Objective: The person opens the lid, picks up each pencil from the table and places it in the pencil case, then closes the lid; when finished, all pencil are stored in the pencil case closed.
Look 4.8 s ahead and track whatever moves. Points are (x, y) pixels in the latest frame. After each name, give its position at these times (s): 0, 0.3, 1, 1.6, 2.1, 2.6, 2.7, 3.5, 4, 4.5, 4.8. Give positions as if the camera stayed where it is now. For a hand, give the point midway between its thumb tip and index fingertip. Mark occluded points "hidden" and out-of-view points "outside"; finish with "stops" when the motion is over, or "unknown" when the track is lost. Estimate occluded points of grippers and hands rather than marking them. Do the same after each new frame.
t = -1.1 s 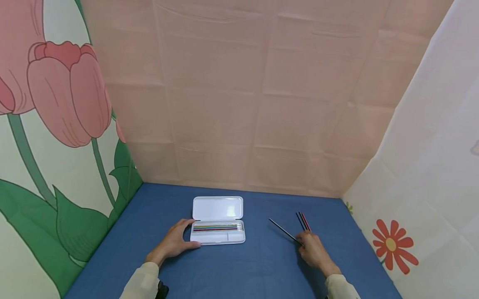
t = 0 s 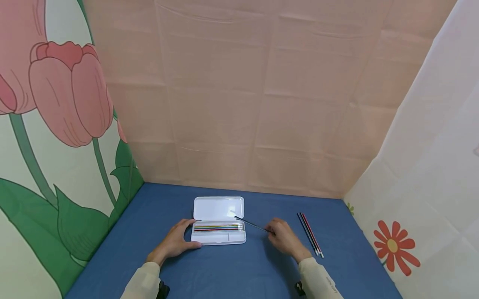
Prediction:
dark green pencil: (255, 225) (243, 223) (222, 226) (215, 227) stops
right hand: (264, 232) (251, 229) (232, 227) (228, 227) (227, 228) (228, 228) (228, 228) (234, 227) (252, 231) (280, 237) (292, 237)

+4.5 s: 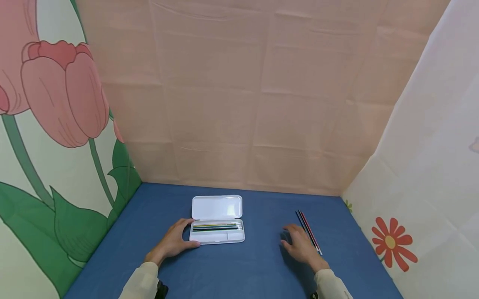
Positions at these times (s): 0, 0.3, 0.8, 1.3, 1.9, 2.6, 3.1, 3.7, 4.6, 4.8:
dark blue pencil: (305, 232) (305, 232) (305, 232) (305, 232) (297, 234) (288, 235) (276, 230) (249, 227) (224, 222) (220, 222)
right hand: (278, 235) (291, 235) (299, 236) (302, 239) (300, 240) (296, 240) (282, 235) (257, 230) (234, 224) (231, 223)

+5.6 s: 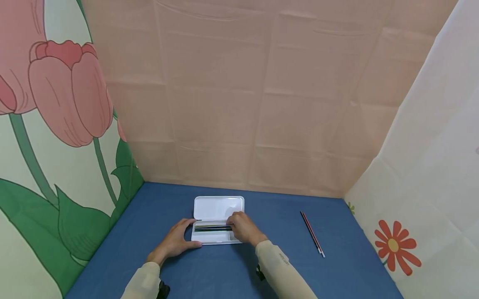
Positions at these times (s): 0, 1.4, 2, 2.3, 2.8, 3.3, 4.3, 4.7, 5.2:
right hand: (226, 226) (226, 226) (241, 227) (255, 229) (281, 234) (301, 237) (307, 240) stops

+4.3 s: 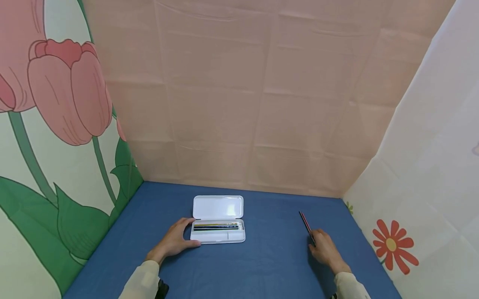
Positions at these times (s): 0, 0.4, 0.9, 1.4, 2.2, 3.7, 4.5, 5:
black pencil: (310, 233) (309, 232) (304, 234) (295, 235) (276, 231) (217, 223) stops
right hand: (306, 240) (306, 240) (304, 240) (301, 243) (282, 239) (226, 224) stops

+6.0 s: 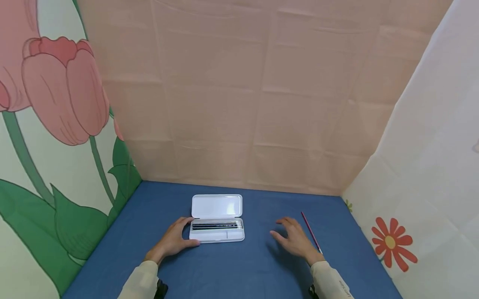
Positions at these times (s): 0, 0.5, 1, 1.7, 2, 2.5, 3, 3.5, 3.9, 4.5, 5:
red pencil: (312, 233) (312, 233) (312, 233) (306, 233) (301, 234) (296, 237) (285, 231) (264, 230) (246, 226) (227, 221) (217, 220)
right hand: (270, 227) (297, 231) (306, 238) (308, 244) (308, 245) (307, 243) (296, 237) (276, 234) (257, 230) (240, 223) (231, 222)

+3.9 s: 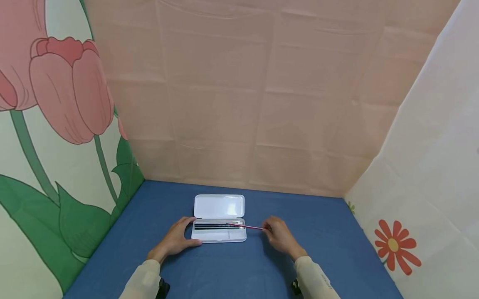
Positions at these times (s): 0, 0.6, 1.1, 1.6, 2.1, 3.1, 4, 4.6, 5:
red pencil: (249, 227) (229, 221) (220, 220) (216, 220) (216, 223) (216, 223) (216, 223) (216, 223) hidden
white hinged pencil case: (219, 219) (219, 219) (219, 219) (219, 219) (219, 219) (219, 219) (219, 220) (219, 225) (220, 229)
right hand: (259, 230) (242, 223) (233, 223) (228, 223) (227, 223) (235, 211) (239, 203) (242, 210) (242, 221)

